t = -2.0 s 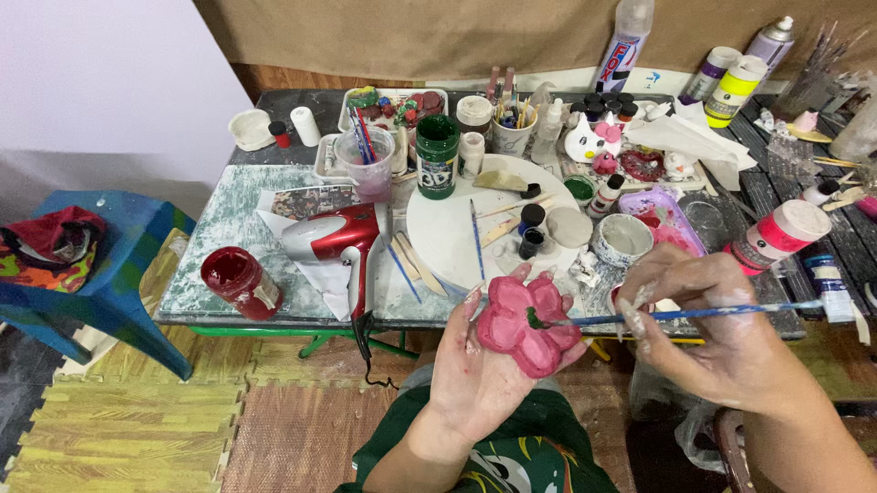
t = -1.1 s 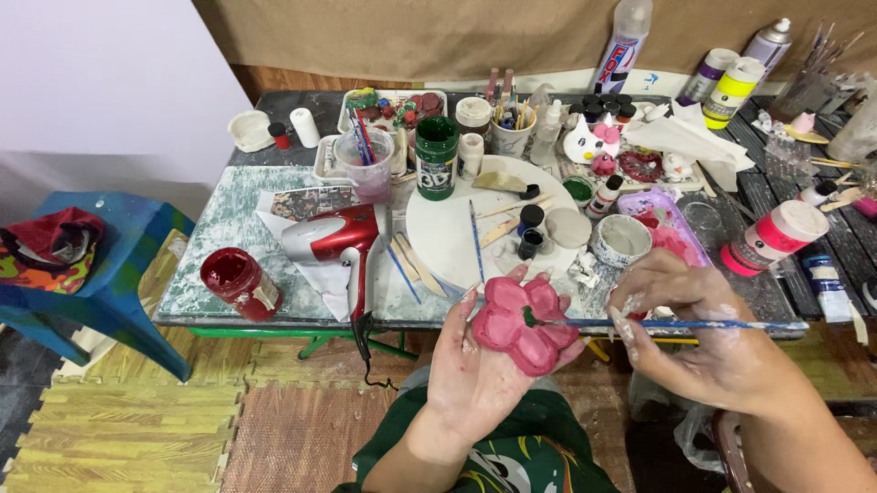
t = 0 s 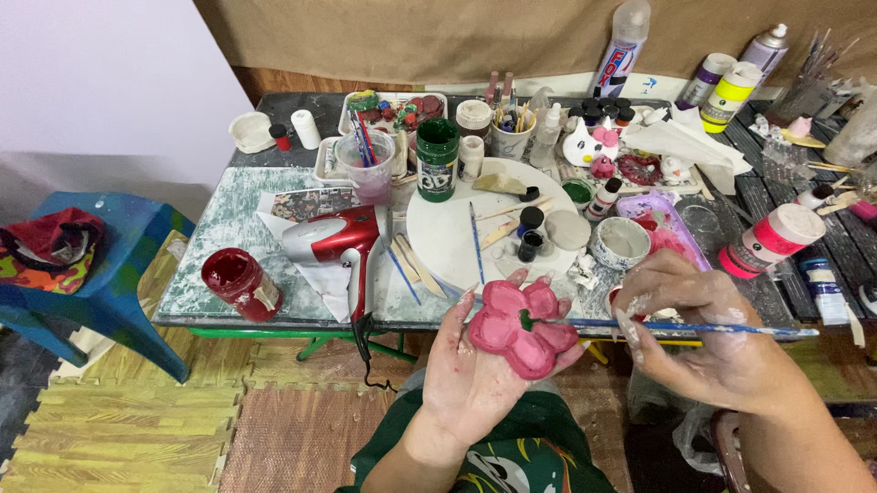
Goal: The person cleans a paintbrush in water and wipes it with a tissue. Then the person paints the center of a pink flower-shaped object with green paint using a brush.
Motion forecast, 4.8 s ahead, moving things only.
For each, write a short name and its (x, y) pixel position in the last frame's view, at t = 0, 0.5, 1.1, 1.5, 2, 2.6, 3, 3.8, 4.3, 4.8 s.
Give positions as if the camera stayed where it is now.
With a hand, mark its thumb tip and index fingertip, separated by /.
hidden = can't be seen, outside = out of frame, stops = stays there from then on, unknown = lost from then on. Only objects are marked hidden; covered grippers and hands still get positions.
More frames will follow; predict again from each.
pink flower-shaped object: (521, 326) (520, 328) (517, 308) stops
long blue-handled paintbrush: (674, 327) (678, 329) (711, 374) (662, 394) (651, 388) (647, 395) (649, 396) (647, 392) (647, 395) (639, 398)
left hand: (469, 294)/(525, 272) (470, 295)/(524, 270) (462, 291)/(508, 246) (475, 303)/(506, 250) (480, 314)/(506, 252) stops
right hand: (630, 333)/(650, 302) (631, 337)/(650, 309) (678, 362)/(749, 351) (637, 376)/(691, 368) (625, 370)/(674, 363) (617, 376)/(664, 369) (618, 378)/(665, 369) (618, 373)/(659, 365) (626, 376)/(666, 371) (615, 378)/(649, 377)

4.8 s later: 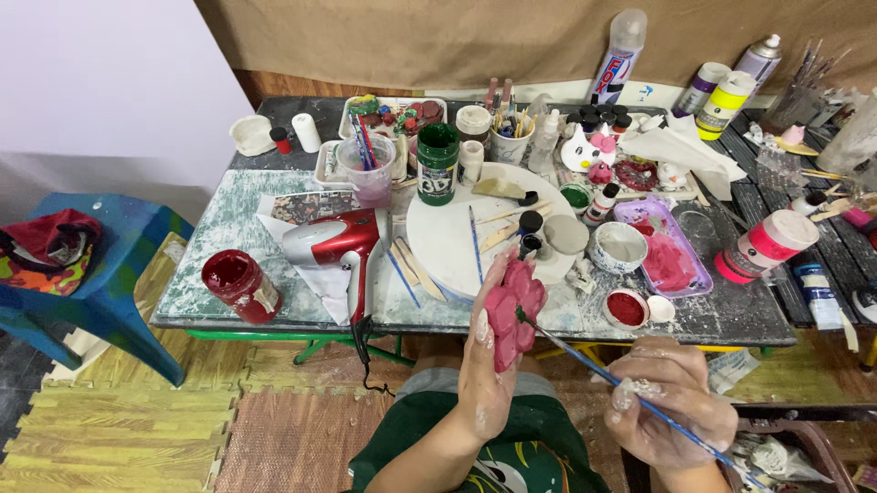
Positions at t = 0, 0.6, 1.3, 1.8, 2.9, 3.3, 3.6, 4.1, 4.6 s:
pink flower-shaped object: (514, 312) (512, 312) (512, 310) (509, 309) (506, 314) (510, 280) (514, 288) (520, 296) (518, 298)
long blue-handled paintbrush: (636, 398) (631, 398) (638, 397) (648, 394) (631, 393) (720, 340) (702, 359) (661, 388) (680, 389)
left hand: (480, 320)/(501, 260) (477, 318)/(501, 259) (475, 315)/(500, 256) (471, 305)/(496, 254) (476, 313)/(491, 258) (461, 265)/(500, 224) (462, 266)/(511, 230) (467, 281)/(506, 262) (467, 274)/(524, 247)
right hand: (613, 379)/(646, 377) (604, 385)/(633, 377) (615, 380)/(650, 376) (620, 376)/(656, 367) (607, 380)/(637, 373) (705, 330)/(717, 323) (701, 356)/(708, 360) (649, 374)/(676, 381) (678, 380)/(697, 385)

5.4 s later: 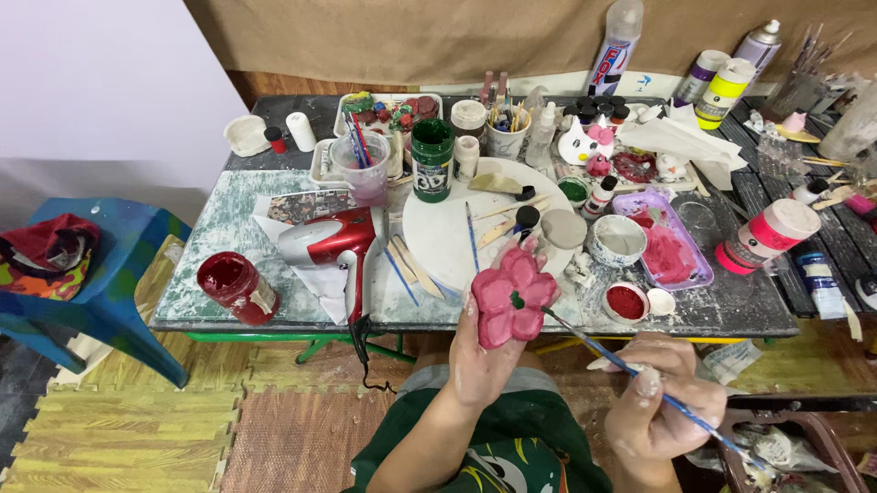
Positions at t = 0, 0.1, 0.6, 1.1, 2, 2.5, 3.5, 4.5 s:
long blue-handled paintbrush: (650, 385) (644, 388) (633, 397) (630, 398) (704, 380) (715, 313) (618, 292) (739, 366)
left hand: (471, 296)/(512, 259) (471, 299)/(511, 259) (458, 288)/(517, 245) (461, 295)/(517, 248) (469, 274)/(523, 245) (474, 275)/(542, 262) (484, 272)/(540, 245) (465, 261)/(531, 236)
right hand: (644, 370)/(674, 373) (634, 372)/(664, 373) (625, 383)/(641, 381) (622, 386)/(647, 381) (702, 370)/(715, 376) (702, 313)/(731, 310) (524, 351)/(593, 315) (800, 376)/(717, 322)

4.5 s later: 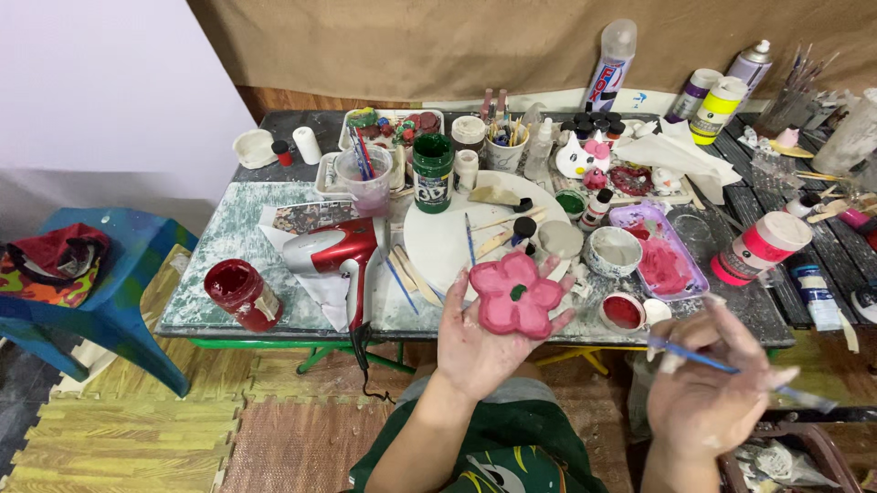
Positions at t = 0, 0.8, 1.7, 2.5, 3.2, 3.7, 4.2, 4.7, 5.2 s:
pink flower-shaped object: (515, 294) (524, 312) (519, 312) stops
long blue-handled paintbrush: (726, 370) (664, 350) (660, 337) (658, 342) (658, 340) (655, 339) (654, 338) (652, 340) (676, 328)
right hand: (785, 380)/(705, 327) (628, 346)/(654, 334) (620, 338)/(647, 322) (615, 340)/(637, 325) (613, 341)/(639, 325) (610, 337)/(634, 325) (608, 338)/(635, 323) (607, 337)/(634, 325) (635, 326)/(658, 310)

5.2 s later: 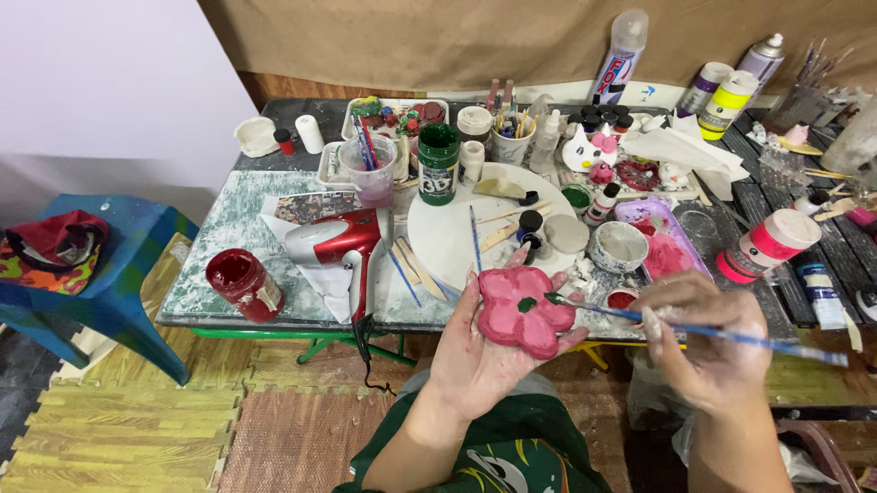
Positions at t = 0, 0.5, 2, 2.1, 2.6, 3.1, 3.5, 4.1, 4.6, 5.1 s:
pink flower-shaped object: (523, 310) (521, 306) (419, 194) (421, 196) (426, 210) (425, 210) (426, 211) (424, 210) (444, 219) (484, 274)
long blue-handled paintbrush: (692, 327) (669, 293) (533, 84) (539, 80) (556, 107) (554, 122) (557, 132) (563, 148) (586, 182) (643, 251)
left hand: (474, 274)/(526, 249) (471, 272)/(520, 246) (383, 181)/(421, 161) (384, 183)/(421, 165) (391, 203)/(424, 183) (391, 202)/(423, 182) (393, 202)/(424, 183) (390, 200)/(424, 183) (403, 206)/(432, 178) (435, 240)/(494, 214)
right hand: (649, 324)/(674, 308) (672, 281)/(678, 296) (523, 84)/(530, 89) (531, 77)/(537, 83) (560, 95)/(566, 102) (554, 123)/(558, 124) (551, 135)/(556, 133) (564, 150)/(565, 146) (620, 175)/(599, 178) (655, 250)/(648, 249)

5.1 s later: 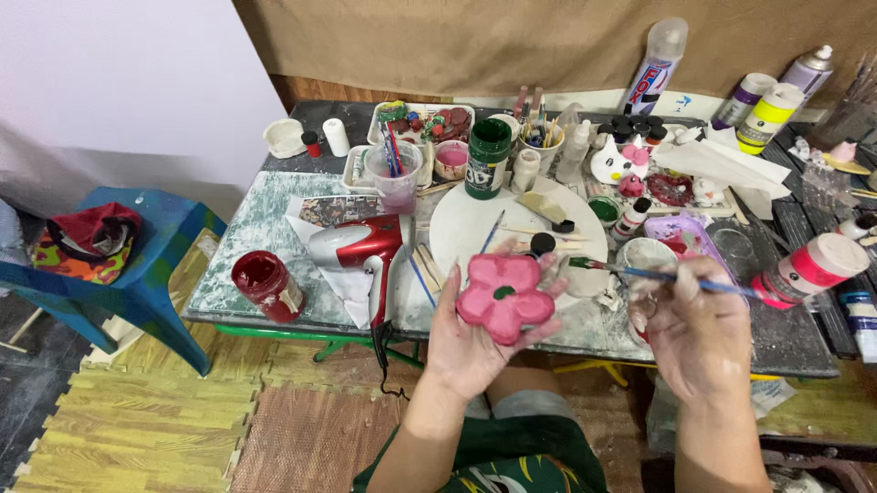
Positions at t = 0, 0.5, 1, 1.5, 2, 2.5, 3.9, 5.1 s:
pink flower-shaped object: (503, 296) (524, 327) (528, 336) (527, 336) (526, 335) (524, 334) (518, 331) (513, 330)
long blue-handled paintbrush: (674, 279) (700, 358) (686, 343) (682, 346) (680, 345) (677, 344) (675, 347) (701, 335)
left hand: (454, 259)/(516, 234) (482, 284)/(545, 277) (484, 293)/(556, 290) (482, 293)/(557, 290) (480, 293)/(553, 289) (475, 295)/(541, 286) (469, 299)/(528, 285) (461, 297)/(527, 281)
right hand: (687, 280)/(680, 278) (657, 355)/(670, 339) (645, 351)/(659, 339) (636, 355)/(651, 346) (635, 356)/(650, 345) (635, 348)/(644, 339) (626, 351)/(638, 344) (637, 336)/(655, 324)

